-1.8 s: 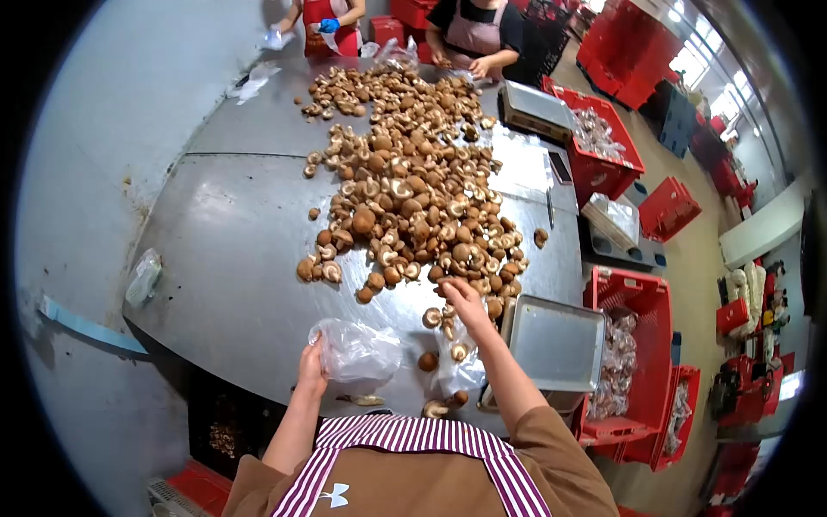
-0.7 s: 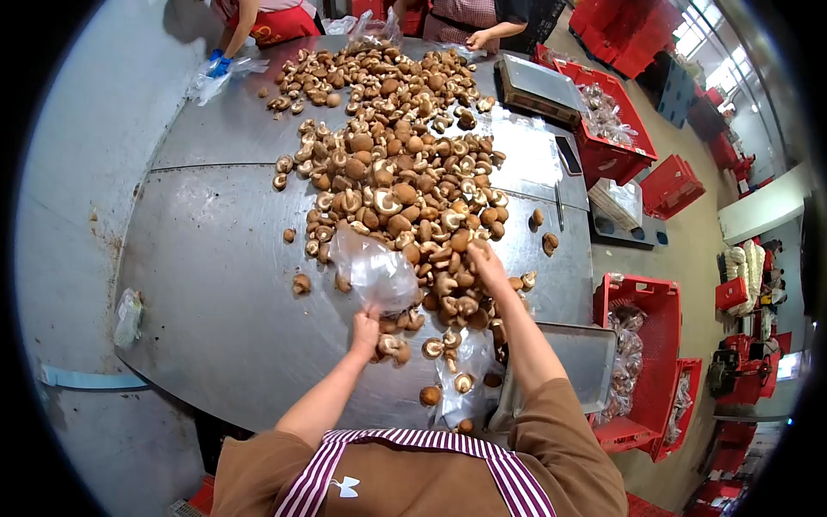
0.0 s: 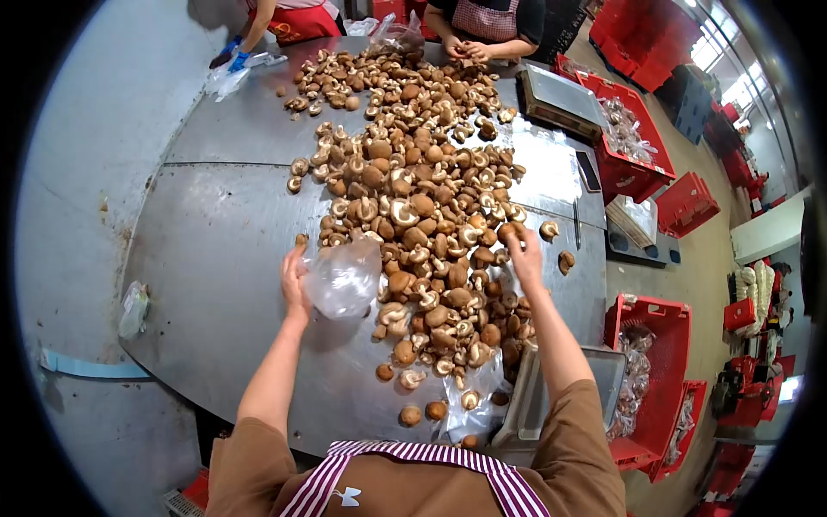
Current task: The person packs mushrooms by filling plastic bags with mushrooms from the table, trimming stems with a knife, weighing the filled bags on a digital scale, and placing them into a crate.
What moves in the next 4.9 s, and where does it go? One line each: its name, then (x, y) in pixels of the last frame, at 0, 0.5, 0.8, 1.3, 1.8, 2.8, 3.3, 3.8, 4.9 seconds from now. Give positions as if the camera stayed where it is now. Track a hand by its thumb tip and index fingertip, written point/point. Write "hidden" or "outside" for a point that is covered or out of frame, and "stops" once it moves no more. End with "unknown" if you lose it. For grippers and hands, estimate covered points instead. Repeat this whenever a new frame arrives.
clear plastic bag: (342, 278) (363, 247) (387, 279) (396, 344) (347, 234) (423, 296) (384, 377) (375, 460) (401, 449)
heap of brown mushrooms: (433, 265) (434, 266) (439, 289) (441, 320) (427, 321) (424, 312) (426, 305) (423, 318) (423, 318)
left hand: (309, 266)/(309, 249) (361, 226)/(361, 208) (380, 243)/(381, 230) (384, 292)/(394, 277) (311, 195)/(317, 190) (422, 266)/(435, 255) (382, 376)/(395, 359) (351, 446)/(370, 438) (328, 438)/(335, 441)
right hand: (508, 237)/(514, 227) (493, 207)/(493, 202) (465, 225)/(465, 220) (452, 285)/(443, 277) (505, 189)/(515, 184) (439, 258)/(438, 245) (439, 350)/(449, 321) (396, 458)/(399, 418) (479, 426)/(460, 419)

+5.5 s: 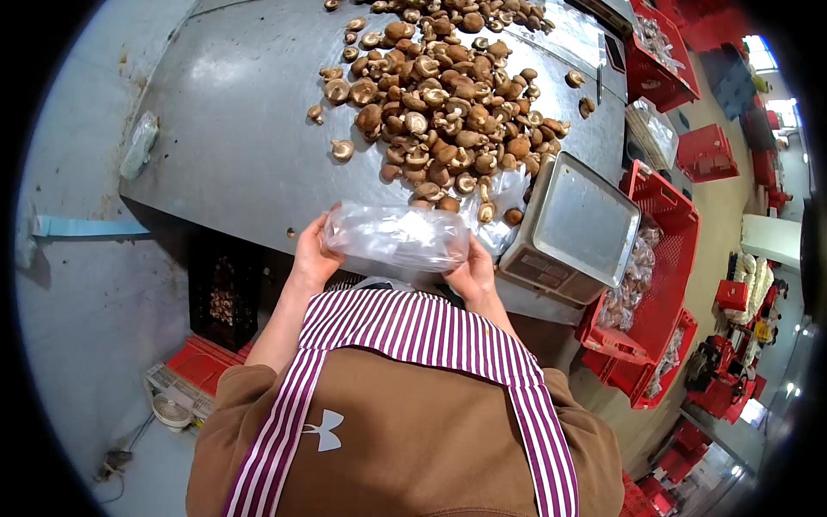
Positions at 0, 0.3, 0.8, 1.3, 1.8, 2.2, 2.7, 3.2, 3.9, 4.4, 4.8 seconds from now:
clear plastic bag: (395, 237) (388, 243) (406, 196) (410, 216) (408, 227) (410, 224) (366, 175) (378, 180) (375, 220) (371, 246) (372, 252)
small knife: (367, 243) (367, 243) (367, 243) (367, 243) (367, 243) (363, 243) (358, 243) (382, 245) (379, 222) (380, 231) (385, 233)
small brown mushroom: hidden hidden hidden (391, 190) (390, 195) (379, 192) (312, 168) (319, 173) (346, 193) (361, 210) (364, 212)
left hand: (321, 215)/(337, 209) (328, 221)/(343, 217) (359, 144)/(371, 145) (386, 195)/(381, 172) (388, 202)/(384, 186) (378, 199)/(376, 189) (316, 177)/(312, 163) (318, 185)/(316, 171) (345, 204)/(342, 189) (353, 222)/(355, 201) (357, 224)/(359, 201)
right hand: (470, 231)/(452, 224) (453, 236)/(435, 235) (472, 201)/(448, 200) (454, 212)/(446, 215) (437, 224)/(433, 226) (456, 214)/(465, 205) (372, 262)/(370, 250) (384, 250)/(385, 241) (382, 217)/(377, 227) (384, 227)/(385, 240) (390, 229)/(389, 242)

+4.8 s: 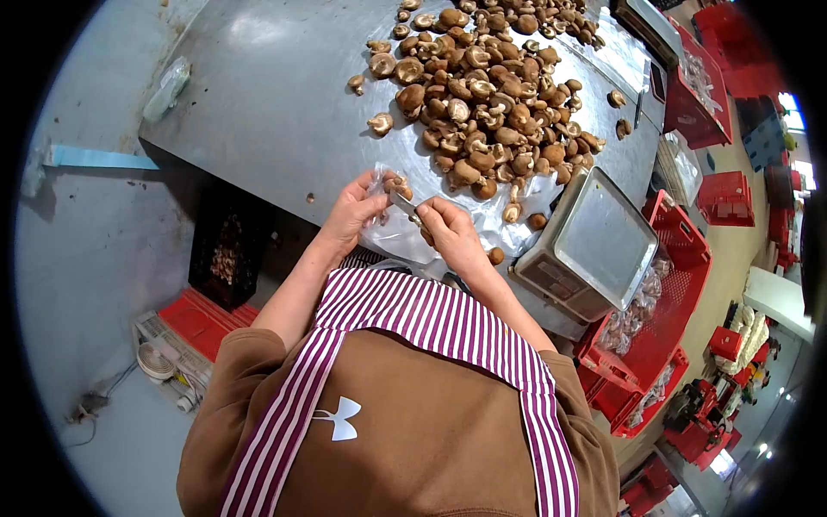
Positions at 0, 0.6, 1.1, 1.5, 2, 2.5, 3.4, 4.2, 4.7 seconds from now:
clear plastic bag: (398, 229) (405, 217) (401, 210) (401, 204) (398, 207) (398, 210) (408, 215) (421, 191) (405, 192)
small knife: (412, 213) (425, 211) (419, 207) (418, 205) (417, 206) (416, 209) (427, 207) (457, 234) (437, 247)
small brown mushroom: (397, 187) (400, 177) (399, 171) (397, 170) (394, 171) (395, 179) (402, 181) (422, 149) (379, 131)
left hand: (388, 197)/(393, 175) (395, 186)/(396, 168) (393, 180)/(394, 163) (391, 179)/(393, 162) (388, 183)/(388, 164) (391, 189)/(392, 170) (399, 191)/(399, 173) (410, 162)/(406, 142) (383, 168)/(376, 144)
right hand: (421, 209)/(418, 222) (433, 202)/(428, 214) (427, 198)/(422, 209) (426, 196)/(422, 209) (425, 195)/(419, 210) (425, 202)/(422, 208) (441, 206)/(421, 182) (465, 228)/(455, 209) (448, 245)/(434, 235)

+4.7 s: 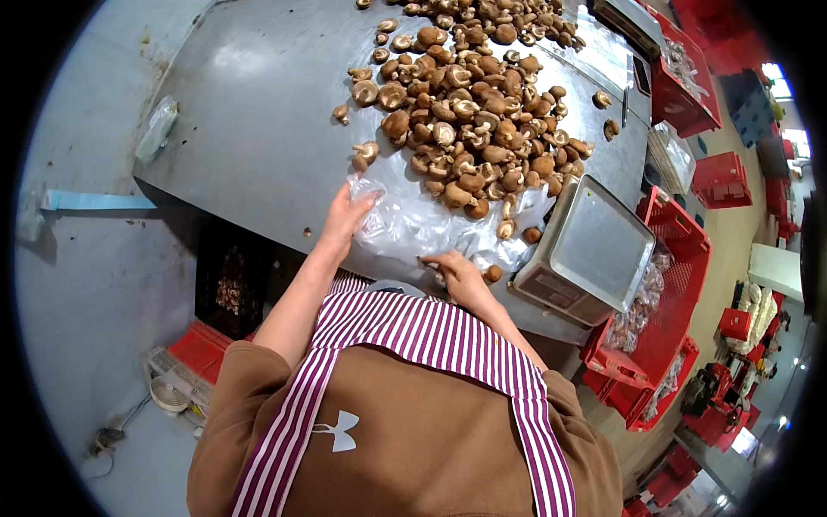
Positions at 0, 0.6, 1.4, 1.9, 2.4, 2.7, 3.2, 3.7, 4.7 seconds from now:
clear plastic bag: (398, 222) (398, 217) (425, 228) (423, 196) (451, 171) (448, 169) (451, 179) (453, 206) (449, 215)
heap of brown mushrooms: (472, 125) (472, 125) (472, 125) (472, 125) (477, 107) stops
left hand: (374, 201)/(365, 176) (331, 204)/(354, 179) (354, 210)/(368, 206) (375, 142)/(385, 148) (421, 109)/(425, 117) (423, 99)/(428, 113) (447, 130)/(442, 127) (422, 192)/(428, 188) (384, 202)/(389, 205)
right hand: (445, 269)/(429, 260) (473, 200)/(463, 191) (506, 222)/(487, 212) (492, 204)/(473, 199) (523, 158)/(502, 158) (513, 139)/(494, 149) (477, 140)/(483, 145) (498, 204)/(490, 194) (532, 225)/(524, 212)

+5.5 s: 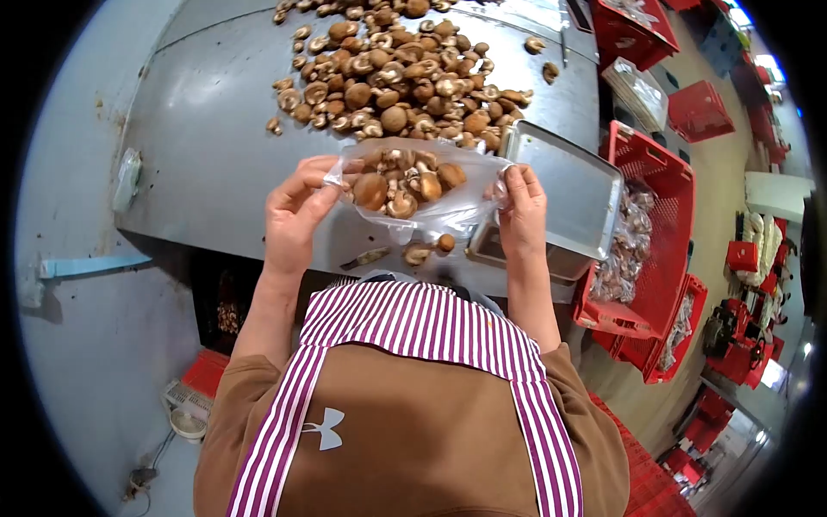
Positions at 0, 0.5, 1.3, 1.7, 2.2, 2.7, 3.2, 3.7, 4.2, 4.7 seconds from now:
clear plastic bag: (413, 185) (578, 214) (585, 218) (585, 218) (617, 220) (608, 214) (568, 208) (579, 212) (597, 218) (609, 186)
left hand: (334, 188)/(346, 186) (545, 200)/(549, 200) (571, 224)/(563, 203) (572, 226)/(566, 209) (616, 194)/(614, 196) (636, 242)/(633, 241) (546, 159)/(537, 159) (562, 165)/(566, 166) (577, 202)/(581, 189) (613, 159)/(605, 150)
right hand: (513, 168)/(505, 175) (639, 211)/(633, 207) (640, 236)/(627, 227) (631, 231)/(618, 234) (666, 222)/(657, 220) (633, 214)/(619, 203) (606, 245)/(606, 240) (601, 209)/(596, 206) (638, 223)/(638, 216) (601, 224)/(609, 207)

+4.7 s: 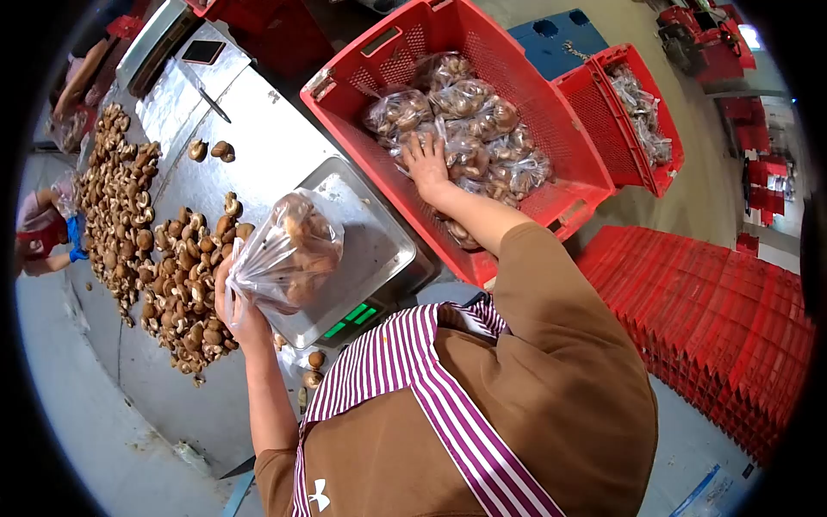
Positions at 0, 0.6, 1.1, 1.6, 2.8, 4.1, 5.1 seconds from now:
clear plastic bag: (292, 252) (318, 188) (336, 145) (333, 136) (413, 144) stops
tied bag of mushrooms: (455, 155) (429, 151) (420, 148) (419, 168) (424, 179) hidden hidden
left hand: (241, 272)/(240, 256) (253, 192)/(261, 180) (290, 142)/(295, 141) (284, 138)/(290, 132) (240, 194)/(238, 133) unknown
right hand: (417, 169)/(405, 144) (425, 206)/(416, 195) (441, 162)/(426, 147) (441, 162)/(428, 155) (442, 175)/(438, 158) (388, 238)/(376, 227) (270, 359)/(254, 346)

